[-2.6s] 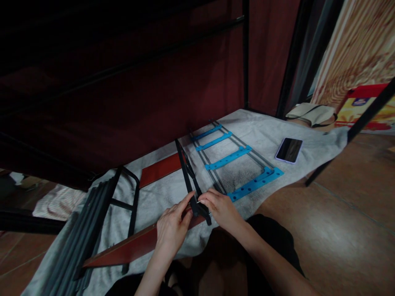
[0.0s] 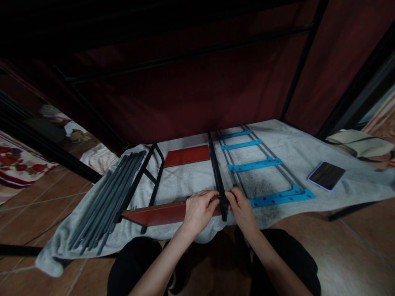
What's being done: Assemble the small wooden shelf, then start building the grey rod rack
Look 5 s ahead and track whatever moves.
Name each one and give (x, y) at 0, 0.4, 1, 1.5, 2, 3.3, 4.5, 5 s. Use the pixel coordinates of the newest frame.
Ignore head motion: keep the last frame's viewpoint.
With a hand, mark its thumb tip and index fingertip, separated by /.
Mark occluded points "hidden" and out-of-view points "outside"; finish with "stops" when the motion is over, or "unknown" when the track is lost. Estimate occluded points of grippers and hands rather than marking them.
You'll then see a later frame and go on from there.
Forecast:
left hand: (218, 201)/(220, 196) (222, 208)/(219, 192) (226, 209)/(218, 196) (227, 209)/(221, 187) (225, 209)/(217, 191) (227, 210)/(223, 186) stops

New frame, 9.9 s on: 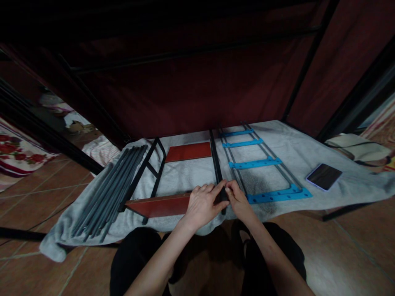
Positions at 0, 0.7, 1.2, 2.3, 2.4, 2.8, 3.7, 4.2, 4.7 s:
left hand: (227, 204)/(225, 181) (227, 204)/(225, 184) (227, 203)/(225, 182) (227, 203)/(225, 182) (227, 203)/(225, 182) (215, 196)/(225, 183) (212, 193)/(221, 179) stops
right hand: (227, 189)/(226, 191) (226, 190)/(225, 191) (225, 188)/(225, 195) (225, 190)/(224, 194) (225, 190)/(224, 194) (229, 187)/(227, 193) (227, 206)/(226, 207) (225, 204)/(224, 208) unknown

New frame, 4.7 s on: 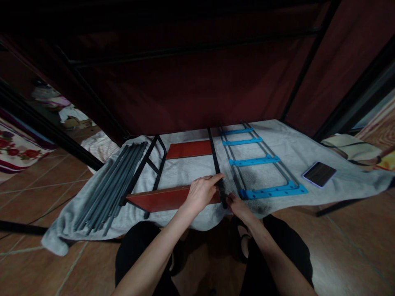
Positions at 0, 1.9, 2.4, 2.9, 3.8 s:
left hand: (214, 187)/(224, 176) (133, 204)/(126, 201) (142, 199)/(139, 193) (161, 222)/(164, 220) (193, 199)/(196, 200)

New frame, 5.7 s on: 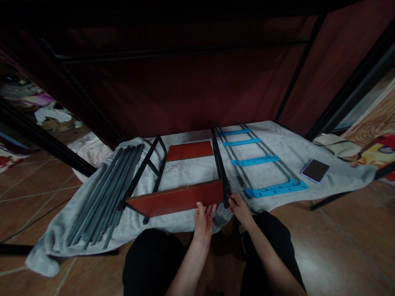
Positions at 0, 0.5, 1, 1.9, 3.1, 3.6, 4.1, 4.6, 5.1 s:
right hand: (229, 199)/(228, 202) (229, 200)/(228, 202) (229, 200)/(227, 202) (229, 199)/(226, 201) (229, 200)/(227, 201) (229, 200)/(227, 201) (229, 200)/(226, 201) (234, 180)/(231, 179) (230, 182)/(227, 184)

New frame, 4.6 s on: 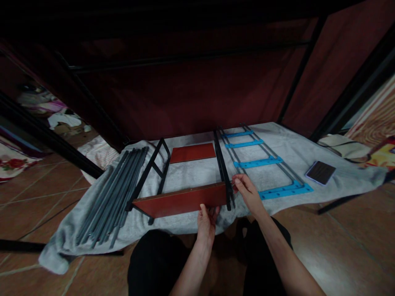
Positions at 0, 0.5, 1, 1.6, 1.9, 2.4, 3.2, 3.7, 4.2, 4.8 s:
small wooden shelf with black metal side frames: (183, 201) (183, 201) (183, 201) (181, 204) (182, 205) (183, 205) (186, 206) stops
left hand: (203, 203)/(206, 204) (203, 203)/(206, 203) (204, 204)/(208, 206) (212, 210)/(212, 209) (216, 193)/(220, 188) (216, 193)/(220, 189) (214, 200)/(216, 190) (132, 200)/(135, 194) (131, 202)/(138, 195) (139, 197)/(141, 194)
right hand: (237, 182)/(233, 180) (232, 184)/(229, 186) (232, 182)/(234, 189) (234, 186)/(236, 192) (233, 184)/(234, 191) (234, 187)/(234, 190) (235, 188)/(235, 192) (233, 186)/(232, 187) (233, 186)/(231, 186) (223, 177)/(223, 177)

